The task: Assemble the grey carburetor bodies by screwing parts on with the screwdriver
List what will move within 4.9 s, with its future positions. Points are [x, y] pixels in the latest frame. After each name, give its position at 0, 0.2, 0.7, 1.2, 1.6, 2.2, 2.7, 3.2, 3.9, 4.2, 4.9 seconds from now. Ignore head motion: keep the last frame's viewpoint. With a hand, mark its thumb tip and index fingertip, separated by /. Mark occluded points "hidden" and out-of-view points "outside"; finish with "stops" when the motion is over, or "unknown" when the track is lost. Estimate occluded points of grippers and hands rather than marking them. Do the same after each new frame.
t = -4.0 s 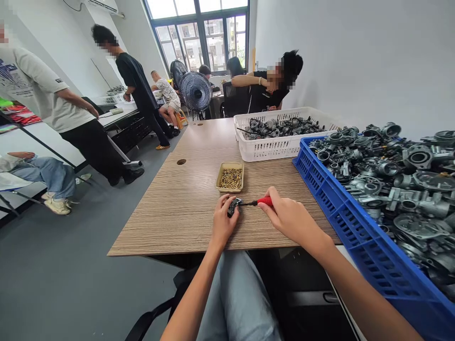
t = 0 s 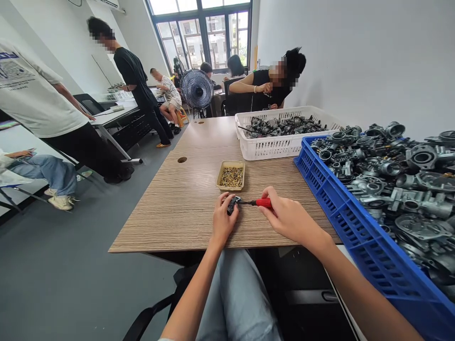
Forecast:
red-handled screwdriver: [259, 203] [260, 201] [258, 203] [258, 203] [259, 202] [259, 200] [258, 199] [258, 200] [259, 200] [266, 193] [260, 195]
right hand: [261, 206]/[264, 203] [261, 203]/[267, 202] [261, 207]/[262, 202] [261, 207]/[261, 202] [262, 205]/[262, 202] [262, 203]/[266, 201] [261, 201]/[267, 201] [260, 203]/[266, 201] [262, 200]/[270, 201] [267, 193]/[273, 196] [261, 193]/[267, 197]

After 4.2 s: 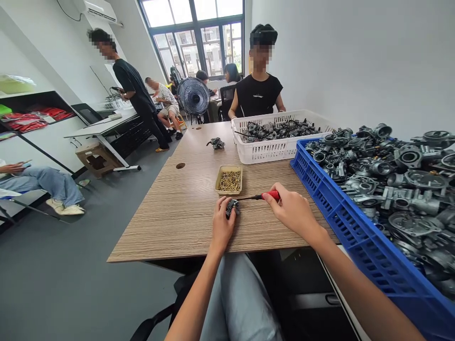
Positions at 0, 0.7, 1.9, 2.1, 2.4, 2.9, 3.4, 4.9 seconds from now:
right hand: [265, 196]/[271, 199] [258, 196]/[265, 200] [259, 197]/[265, 200] [259, 197]/[265, 200] [260, 197]/[264, 199] [260, 197]/[265, 200] [260, 197]/[265, 199] [261, 203]/[259, 203]

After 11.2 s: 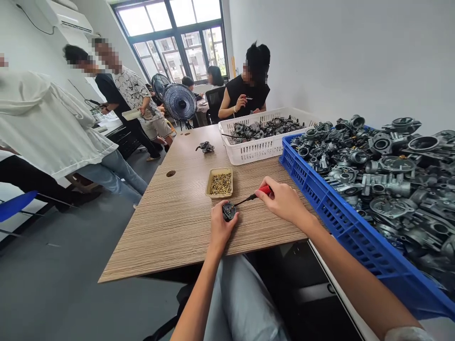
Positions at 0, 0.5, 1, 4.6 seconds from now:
grey carburetor body: [229, 211] [215, 210] [214, 213] outside
left hand: [236, 212]/[229, 202] [222, 204]/[219, 203] [207, 208]/[218, 204] [232, 217]/[234, 215]
right hand: [258, 191]/[263, 192] [254, 201]/[253, 192] [214, 220]/[214, 203] unknown

